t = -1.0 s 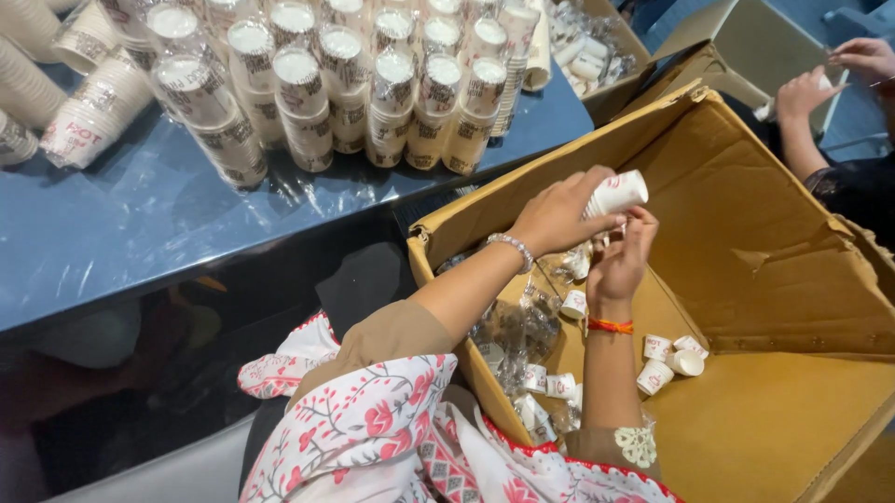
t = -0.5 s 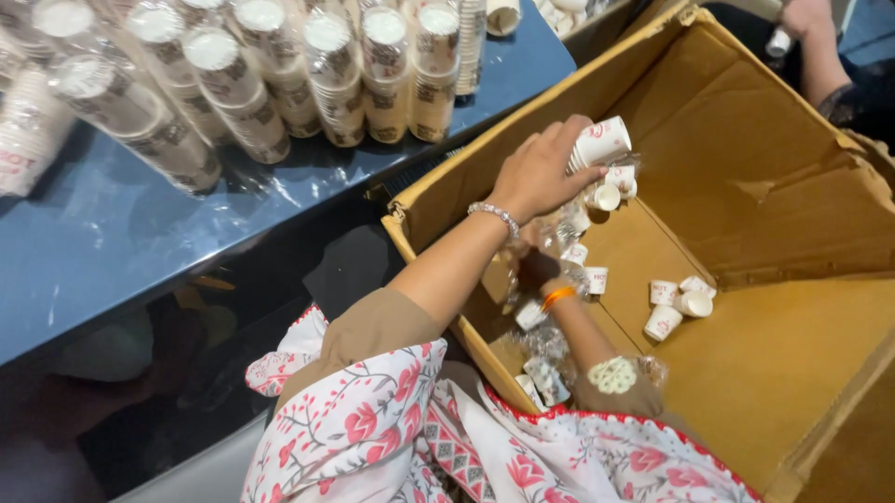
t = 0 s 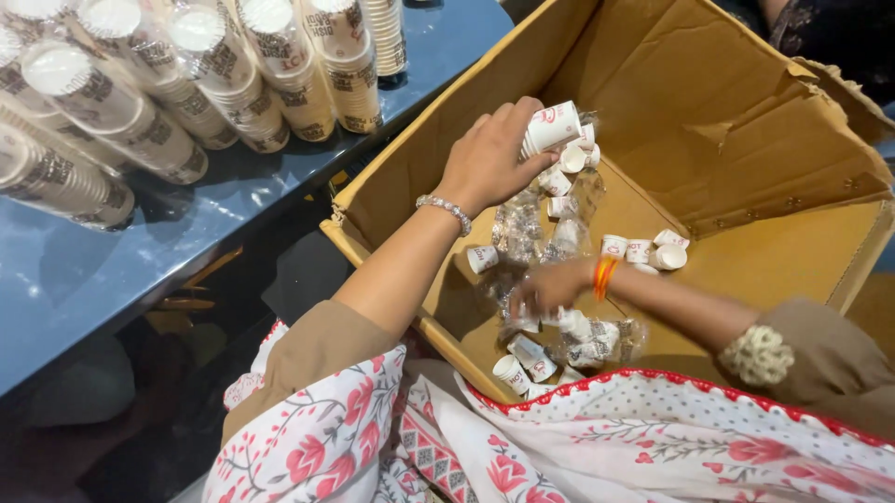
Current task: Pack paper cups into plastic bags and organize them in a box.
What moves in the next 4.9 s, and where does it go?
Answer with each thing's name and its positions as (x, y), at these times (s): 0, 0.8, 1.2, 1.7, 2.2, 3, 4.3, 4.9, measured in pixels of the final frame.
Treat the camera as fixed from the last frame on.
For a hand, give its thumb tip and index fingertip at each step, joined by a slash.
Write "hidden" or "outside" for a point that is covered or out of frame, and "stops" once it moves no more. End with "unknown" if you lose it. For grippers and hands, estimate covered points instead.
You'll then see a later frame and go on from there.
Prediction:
stack of white paper cups: (551, 129) (557, 145) (556, 141) (558, 135) (559, 122) (567, 130) (574, 127) (571, 124)
handful of white paper cups: hidden hidden hidden (642, 246) (641, 148) (638, 139) (638, 161) (642, 153)
crumpled clear plastic bag: (515, 291) (700, 202) stops
left hand: (552, 161)/(535, 112) (548, 173)/(547, 119) (541, 169)/(542, 120) (544, 163)/(545, 113) (553, 151)/(546, 102) (568, 162)/(560, 114) (580, 161)/(571, 115) (581, 158)/(574, 105)
right hand: (541, 314)/(522, 313) (660, 217)/(659, 206) (637, 253)/(640, 220) (615, 269)/(626, 259) (649, 134)/(641, 153) (653, 122)/(651, 105) (619, 151)/(613, 141) (622, 156)/(622, 127)

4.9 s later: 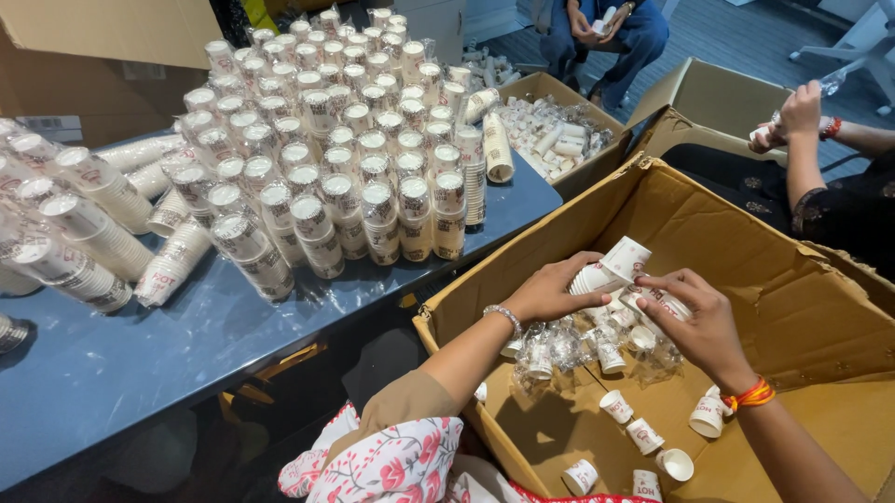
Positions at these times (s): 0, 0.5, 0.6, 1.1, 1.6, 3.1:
stack of white paper cups: (601, 275) (605, 276) (605, 277) (602, 279) (602, 291) (617, 288)
handful of white paper cups: (660, 303) (670, 295) (672, 298) (654, 312) (664, 310) (685, 280)
left hand: (609, 301)/(605, 261) (610, 304)/(610, 260) (609, 305)/(611, 262) (612, 305)/(605, 264) (611, 316)/(609, 276) (618, 310)/(615, 279)
right hand: (643, 304)/(643, 282) (652, 296)/(659, 273) (654, 294)/(663, 265) (641, 306)/(637, 279) (666, 304)/(645, 274) (680, 280)/(692, 273)

